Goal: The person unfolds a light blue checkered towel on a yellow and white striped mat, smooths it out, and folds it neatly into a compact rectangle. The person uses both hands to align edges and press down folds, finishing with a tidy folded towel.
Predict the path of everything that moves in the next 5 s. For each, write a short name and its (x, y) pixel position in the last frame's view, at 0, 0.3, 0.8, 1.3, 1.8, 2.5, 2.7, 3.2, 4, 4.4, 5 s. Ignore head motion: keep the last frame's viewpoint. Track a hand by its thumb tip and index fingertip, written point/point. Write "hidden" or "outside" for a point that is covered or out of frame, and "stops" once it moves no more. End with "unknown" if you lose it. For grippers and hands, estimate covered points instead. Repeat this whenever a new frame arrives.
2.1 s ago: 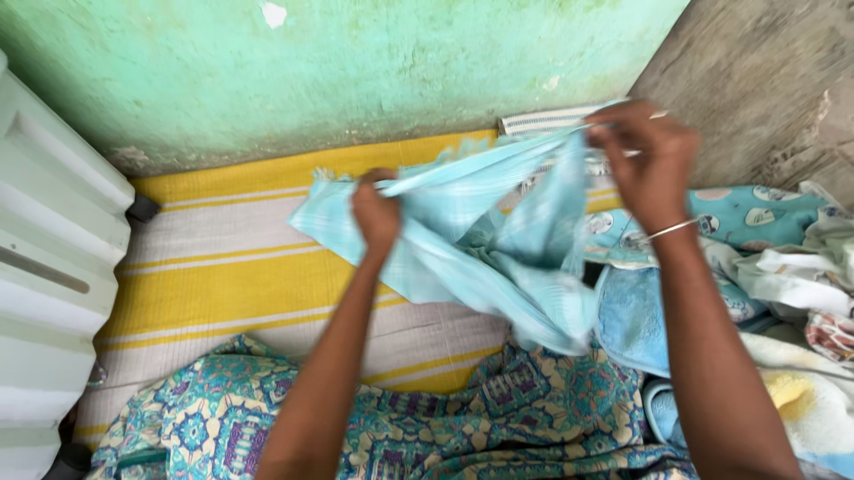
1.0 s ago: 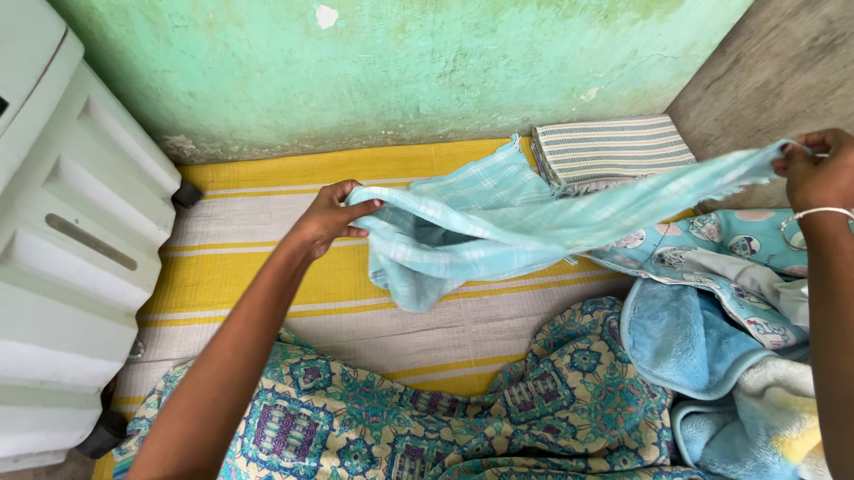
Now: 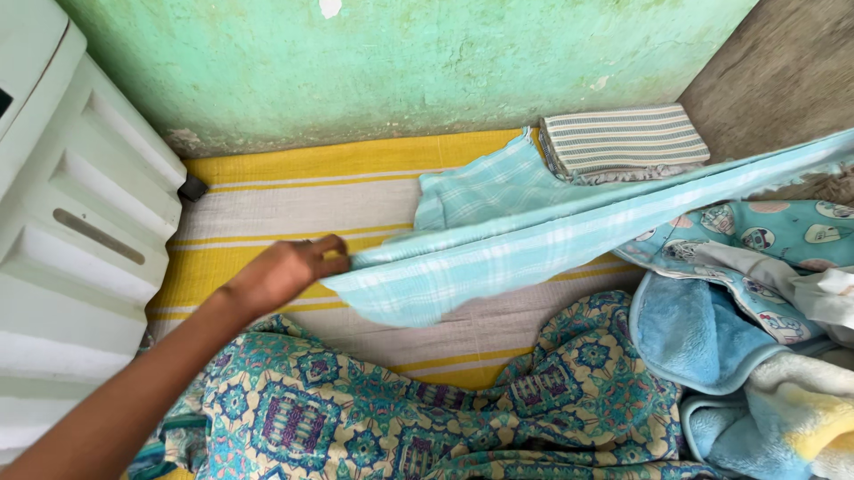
light blue checkered towel: (520, 240) (513, 238) (497, 221) (493, 210) (478, 199) (479, 161) (489, 140) (491, 83) (429, 227) (447, 293) (418, 248)
left hand: (321, 272)/(347, 264) (304, 263)/(291, 257) (272, 206)/(253, 207) (252, 159)/(244, 145) (212, 121)/(213, 124) (159, 88)/(161, 91) (125, 22)/(122, 26) outside (183, 167)/(182, 171) (156, 210)/(160, 206) (244, 175)/(241, 179)
right hand: (828, 136)/(830, 136) (832, 132)/(834, 133) (844, 125)/(848, 126) (852, 129)/(853, 130) (821, 135)/(824, 134) outside outside outside (693, 156)/(696, 158) (689, 176)/(690, 179) (534, 147)/(537, 148)

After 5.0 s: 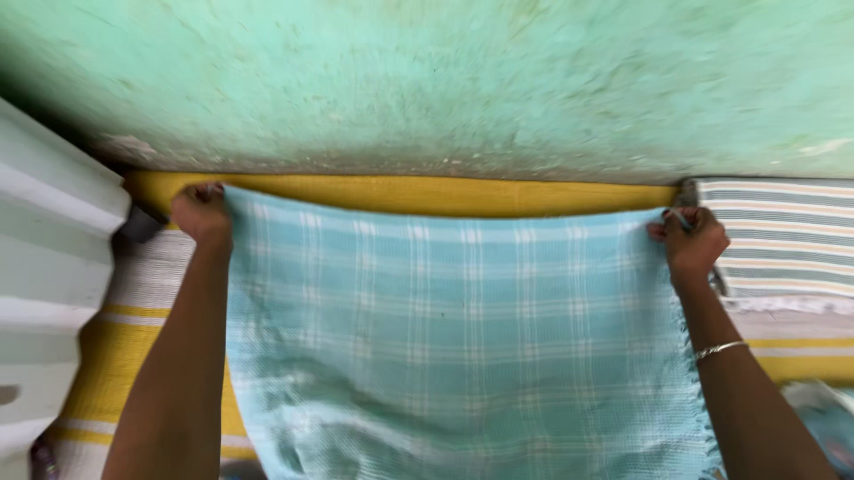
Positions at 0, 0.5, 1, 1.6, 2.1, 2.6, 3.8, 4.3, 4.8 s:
light blue checkered towel: (460, 347) (441, 322) (447, 321) (462, 340) (424, 379) (416, 397) (379, 361) (388, 349) (383, 352)
left hand: (217, 187)/(211, 193) (222, 193)/(217, 191) (382, 299)/(352, 273) (426, 479)/(430, 451) outside outside (52, 366)/outside (75, 395)/(101, 373) (21, 411)/(35, 394)
right hand: (669, 213)/(673, 214) (634, 200)/(638, 199) (603, 218)/(608, 184) outside/(591, 473) (587, 431)/(608, 381) (553, 475)/(552, 452) (503, 421)/(484, 406) (515, 353)/(497, 340) (463, 386)/(468, 384)

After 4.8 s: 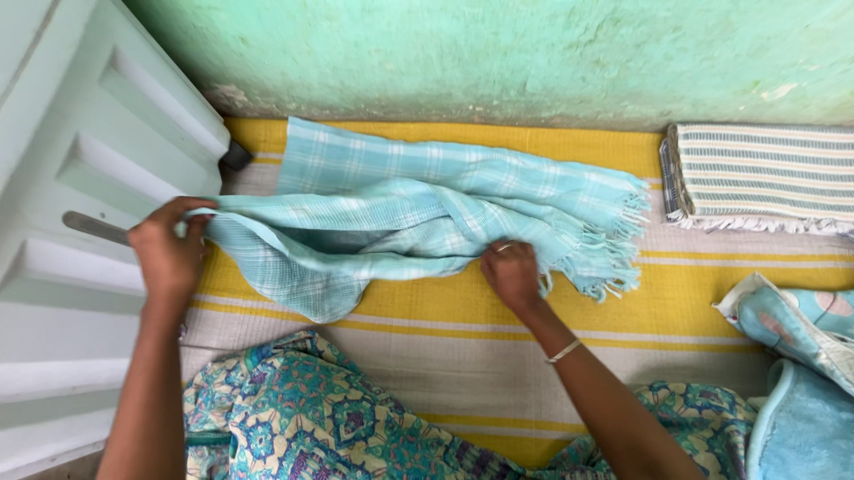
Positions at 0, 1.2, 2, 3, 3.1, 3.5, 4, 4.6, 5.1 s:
light blue checkered towel: (427, 213) (406, 218) (434, 210) (428, 225) (431, 225) (419, 223) (419, 226) (440, 212) (453, 250)
left hand: (203, 217)/(210, 207) (506, 208)/(512, 189) (605, 316)/(615, 312) (641, 406)/(640, 391) (643, 414)/(640, 401) (625, 386)/(646, 379) (633, 390)/(640, 367) (387, 324)/(391, 318) (187, 364)/(182, 326)
right hand: (484, 257)/(488, 255) (615, 219)/(608, 208) (632, 342)/(629, 322) (660, 395)/(664, 379) (659, 400)/(664, 379) (658, 400)/(663, 380) (648, 408)/(657, 371) (746, 407)/(740, 395) (845, 408)/(846, 406)

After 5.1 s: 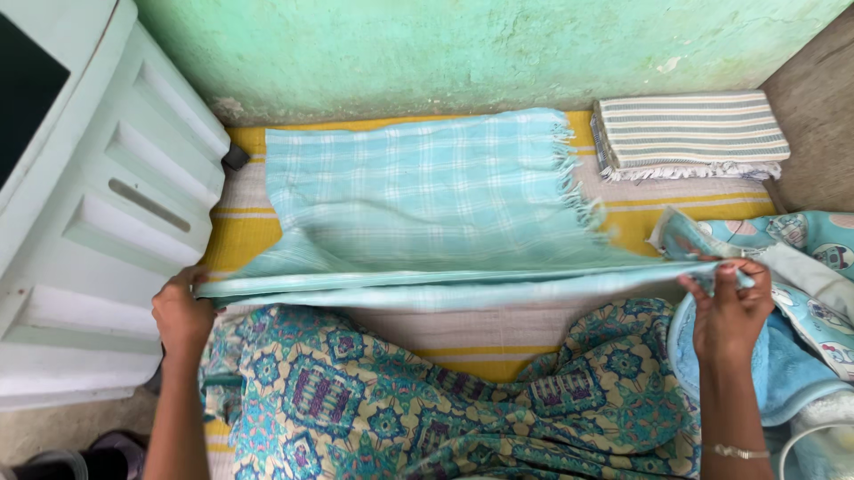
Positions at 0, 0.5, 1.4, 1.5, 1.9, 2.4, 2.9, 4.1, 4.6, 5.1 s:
light blue checkered towel: (434, 220) (434, 229) (436, 255) (440, 255) (440, 255) (436, 252) (439, 241) (443, 217) stops
left hand: (208, 300)/(201, 267) (192, 368)/(227, 330) (251, 375)/(251, 369) (294, 291)/(289, 267) (338, 161)/(332, 130) (298, 158)/(293, 136) (290, 145)/(285, 140) (430, 149)/(423, 125) (353, 130)/(338, 109) (337, 163)/(317, 147)
right hand: (725, 266)/(727, 267) (675, 306)/(674, 302) (656, 361)/(655, 353) (623, 321)/(627, 313) (515, 143)/(512, 134) (536, 125)/(535, 110) (551, 125)/(563, 108) (432, 149)/(429, 127) (505, 123)/(517, 106) (546, 149)/(566, 133)

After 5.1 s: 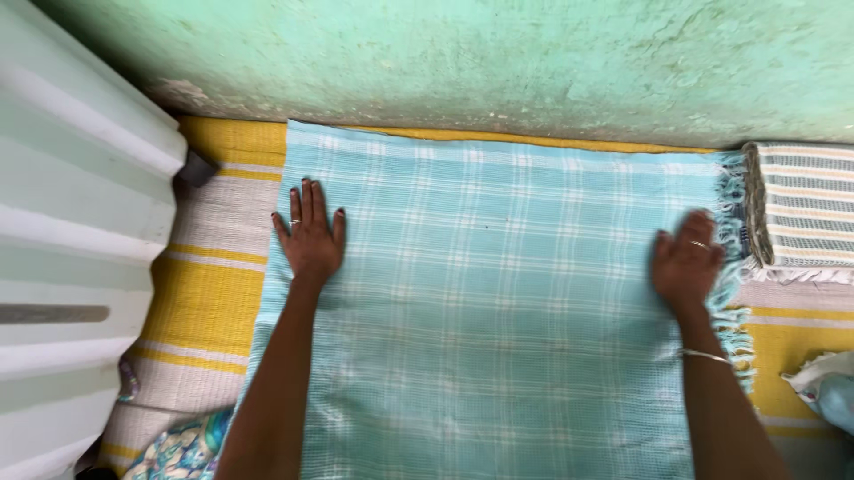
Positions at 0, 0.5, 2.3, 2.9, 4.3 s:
left hand: (340, 213)/(313, 183) (354, 227)/(318, 196) (330, 262)/(294, 232) (441, 183)/(430, 144) (356, 187)/(345, 142)
right hand: (661, 231)/(697, 209) (575, 244)/(601, 212) (822, 277)/(834, 271) (479, 189)/(485, 154) (397, 190)/(404, 151)

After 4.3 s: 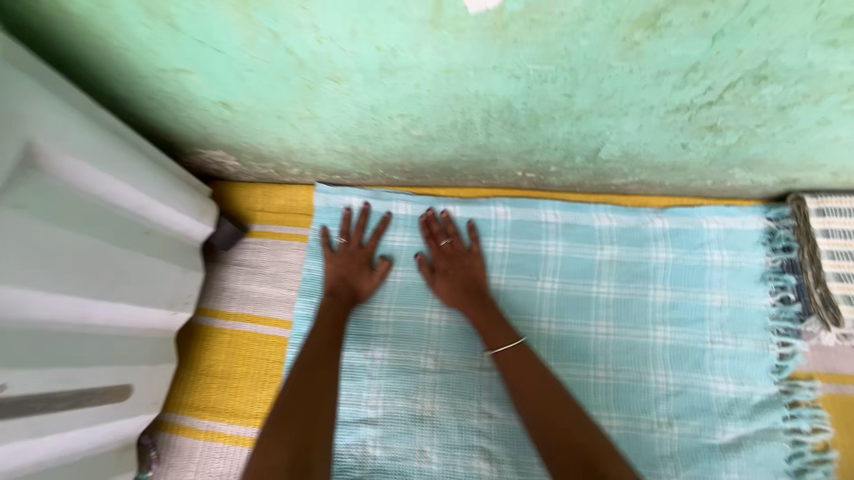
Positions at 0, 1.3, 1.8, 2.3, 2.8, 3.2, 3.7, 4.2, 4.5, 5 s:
left hand: (386, 253)/(377, 210) (360, 234)/(338, 200) (351, 241)/(333, 208) (445, 317)/(414, 274) (373, 305)/(343, 269) (355, 301)/(323, 269) (465, 382)/(436, 344) (491, 404)/(473, 366) (417, 392)/(381, 359) (469, 431)/(431, 400)
right hand: (426, 256)/(434, 219) (526, 278)/(552, 243) (697, 321)/(730, 295) (718, 324)/(754, 299) (417, 344)/(433, 301) (675, 365)/(709, 336) (589, 409)/(603, 370) (554, 423)/(573, 383) (666, 435)/(695, 398) (537, 476)/(547, 430)

